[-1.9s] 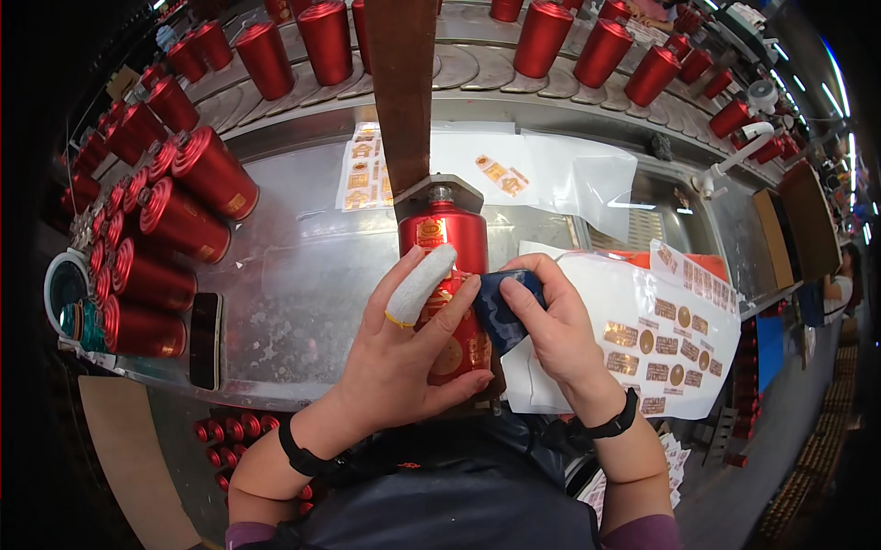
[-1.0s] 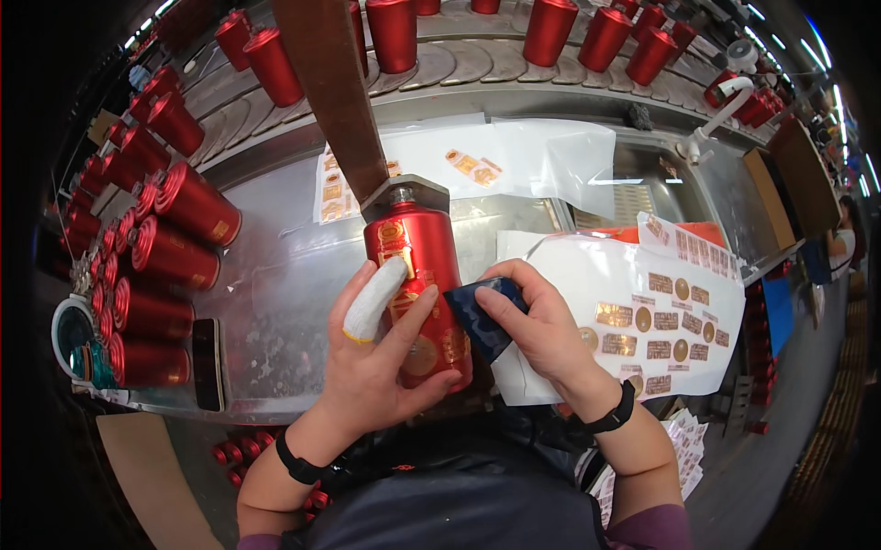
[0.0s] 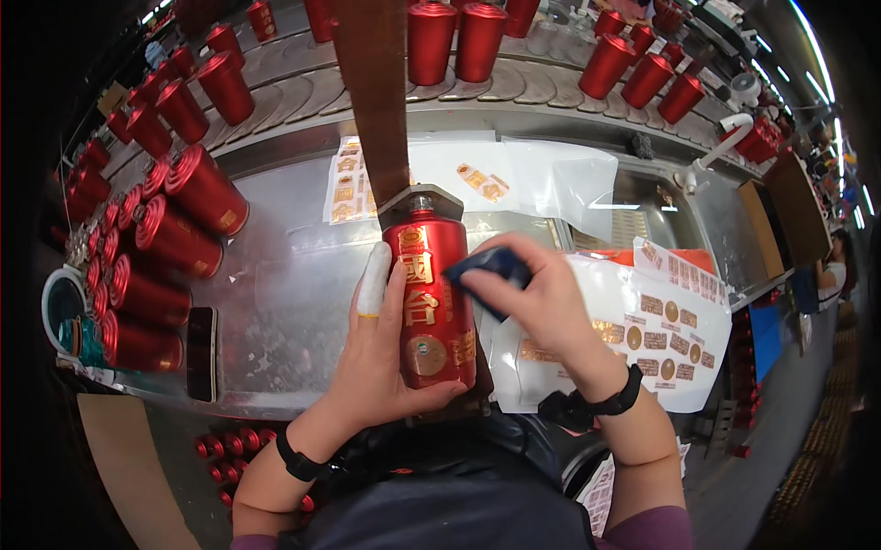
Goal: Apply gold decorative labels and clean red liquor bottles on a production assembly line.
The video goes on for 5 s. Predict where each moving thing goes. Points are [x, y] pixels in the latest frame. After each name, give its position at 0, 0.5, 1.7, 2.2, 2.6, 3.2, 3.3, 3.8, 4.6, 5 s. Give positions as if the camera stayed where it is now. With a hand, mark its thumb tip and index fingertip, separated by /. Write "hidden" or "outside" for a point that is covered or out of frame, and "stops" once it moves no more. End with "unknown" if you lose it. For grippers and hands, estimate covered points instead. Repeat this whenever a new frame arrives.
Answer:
dark blue squeegee card: [487, 278] [466, 313] [453, 293] [471, 285] [425, 371] [418, 362] [448, 236] [445, 260] hidden hidden
right hand: [472, 280]/[480, 261] [488, 323]/[464, 303] [476, 321]/[438, 289] [489, 281]/[471, 261] [447, 329]/[419, 329] [441, 294]/[422, 286] [447, 282]/[429, 266] [455, 249]/[447, 232] [421, 359]/[404, 349] [442, 379]/[422, 373]

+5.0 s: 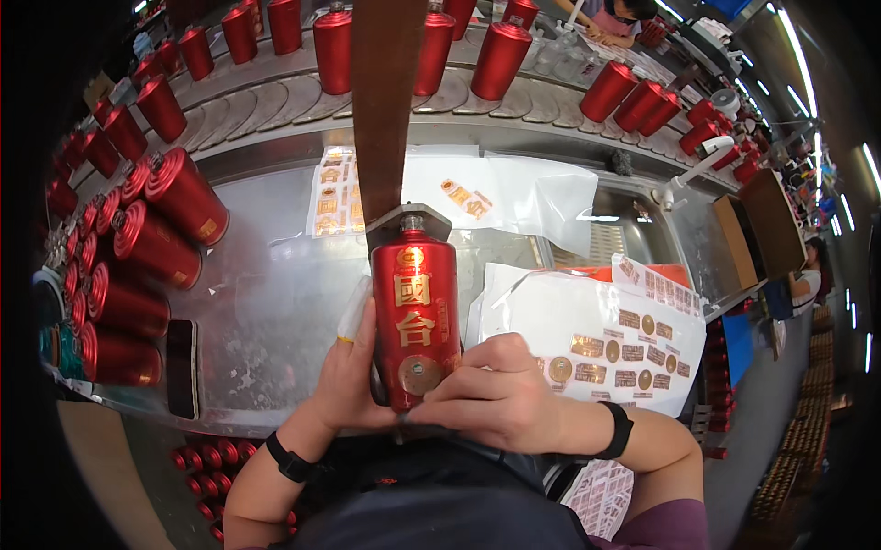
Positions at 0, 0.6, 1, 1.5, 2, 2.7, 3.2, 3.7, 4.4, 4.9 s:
red liquor bottle with gold characters: [416, 319] [406, 316] [403, 319] [381, 320] [370, 322] [372, 305] [366, 290] [348, 319] [357, 319] [387, 326]
dark blue squeegee card: hidden [450, 316] [424, 327] [394, 271] [357, 229] hidden hidden hidden [351, 235] [458, 181]
left hand: [419, 408]/[370, 293] [413, 400]/[372, 291] [405, 402]/[364, 303] [379, 390]/[335, 306] [376, 395]/[323, 298] [371, 409]/[351, 327] [357, 401]/[331, 321] [350, 403]/[319, 323] [362, 390]/[314, 300] [355, 398]/[314, 274]
right hand: [448, 398]/[430, 394] [438, 344]/[428, 324] [425, 340]/[411, 328] [390, 305]/[398, 287] [363, 259]/[373, 246] [347, 391]/[351, 381] [332, 350]/[335, 339] [318, 341]/[327, 329] [368, 232]/[387, 215] [433, 204]/[450, 188]

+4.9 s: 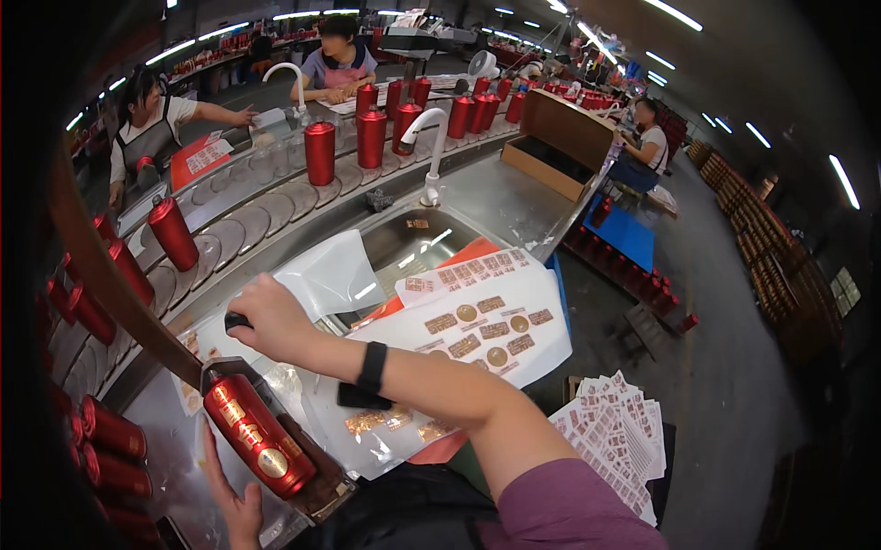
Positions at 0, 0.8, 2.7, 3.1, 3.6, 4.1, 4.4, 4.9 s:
red liquor bottle with gold characters: [256, 432] [247, 437] [237, 449] [237, 449] [231, 451] stops
dark blue squeegee card: [237, 322] [286, 409] [349, 353] [351, 364] [381, 272] [378, 274] [327, 303] [265, 471]
thin gold decal strip: hidden hidden [295, 385] [300, 379] [335, 283] [356, 288] [269, 315] [219, 471]
left hand: [261, 484]/[204, 424] [293, 478]/[214, 415] [286, 496]/[204, 437] [283, 497]/[198, 441] [280, 495]/[198, 438] [281, 502]/[197, 443] [244, 505]/[186, 451] [207, 429]/[255, 423]
right hand: [233, 344]/[235, 329] [282, 422]/[278, 405] [322, 321]/[327, 338] [321, 362]/[317, 355] [351, 260]/[356, 261] [356, 275]/[360, 271] [283, 293]/[285, 290] [223, 443]/[220, 439]

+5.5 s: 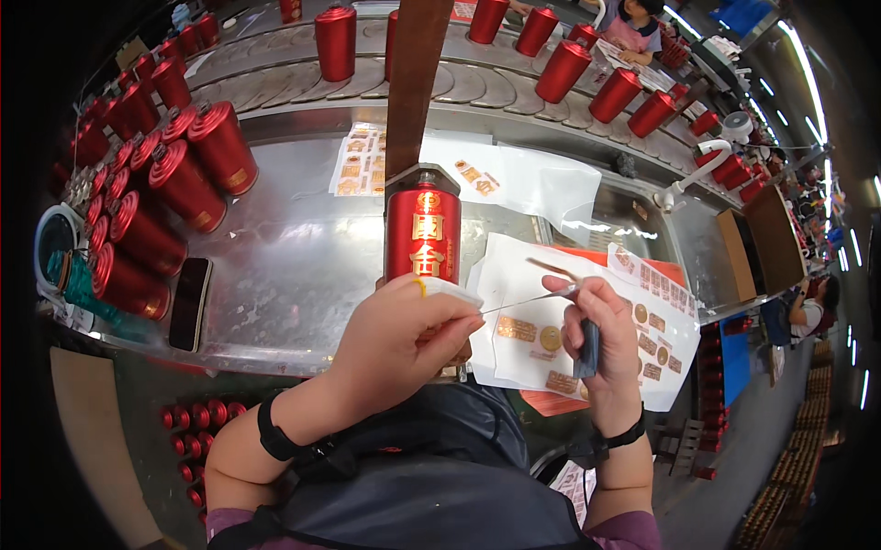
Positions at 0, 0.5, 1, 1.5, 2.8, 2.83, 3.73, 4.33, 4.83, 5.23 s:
dark blue squeegee card: [588, 349] [505, 396] [500, 398] [462, 412] [477, 380] [477, 380] [494, 385] [536, 371] [495, 387] [457, 400]
thin gold decal strip: [540, 279] [471, 416] [431, 383] [408, 364] [413, 337] [413, 337] [451, 327] [392, 327] [392, 335] [385, 339]
left hand: [461, 330]/[461, 323] [442, 424]/[465, 423] [367, 357]/[366, 327] [406, 379]/[396, 366] [383, 343]/[374, 340] [383, 344]/[374, 340] [452, 392]/[469, 315] [387, 345]/[406, 316] [377, 329]/[396, 328] [295, 272]/[320, 270]
right hand: [587, 295]/[581, 295] [466, 411]/[434, 392] [457, 391]/[452, 389] [430, 376]/[423, 365] [442, 339]/[453, 343] [442, 339]/[452, 343] [489, 286]/[481, 280] [514, 314]/[527, 322] [396, 391]/[394, 345] [416, 353]/[409, 348]

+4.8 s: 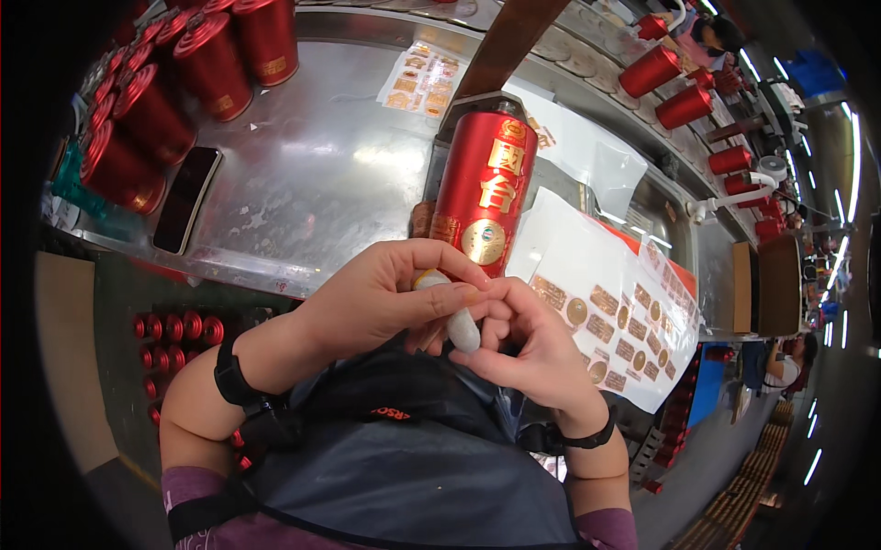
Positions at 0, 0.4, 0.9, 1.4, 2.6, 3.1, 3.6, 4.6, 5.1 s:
dark blue squeegee card: [557, 368] [524, 377] [567, 394] hidden [518, 360] stops
thin gold decal strip: [482, 300] [467, 300] [493, 343] [492, 318] [466, 288] stops
left hand: [468, 291]/[483, 290] [364, 195]/[393, 197] [451, 329]/[471, 313] [463, 340]/[467, 327] [442, 287]/[428, 286] [444, 286]/[425, 287] [445, 283]/[427, 287] [433, 279]/[422, 283] [431, 277]/[424, 280]
right hand: [462, 358]/[467, 306] [490, 319]/[479, 310] [510, 331]/[492, 333] [508, 335]/[516, 290] [488, 297]/[497, 303] [486, 296]/[497, 305] [486, 297]/[496, 303] [490, 294]/[503, 304] [495, 293]/[509, 300]

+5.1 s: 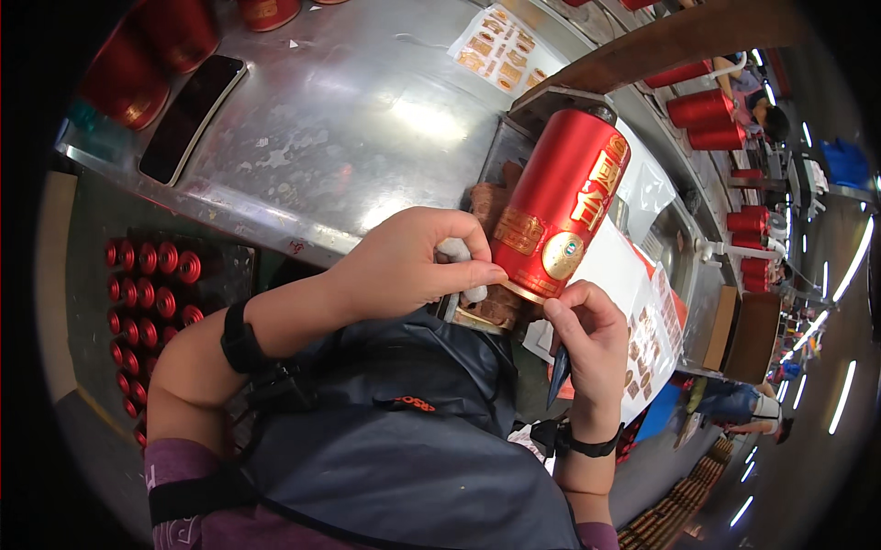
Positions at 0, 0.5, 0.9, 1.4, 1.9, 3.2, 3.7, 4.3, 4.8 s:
thin gold decal strip: [523, 293] [519, 287] [528, 293] [521, 290] [522, 292] [512, 295] [503, 291] stops
left hand: [490, 275]/[480, 275] [490, 281]/[504, 197] [497, 302]/[512, 214] [476, 335]/[505, 316] [448, 310]/[480, 293] [492, 299]/[560, 268] [486, 283]/[552, 217] [474, 272]/[517, 196] [467, 267]/[498, 191]
right hand: [546, 303]/[557, 313] [550, 303]/[559, 311] [551, 306]/[557, 306] [548, 305]/[556, 306] [546, 303]/[550, 305] [534, 305]/[539, 308] [542, 309]/[543, 311] [535, 308]/[536, 307] [535, 305]/[533, 305]

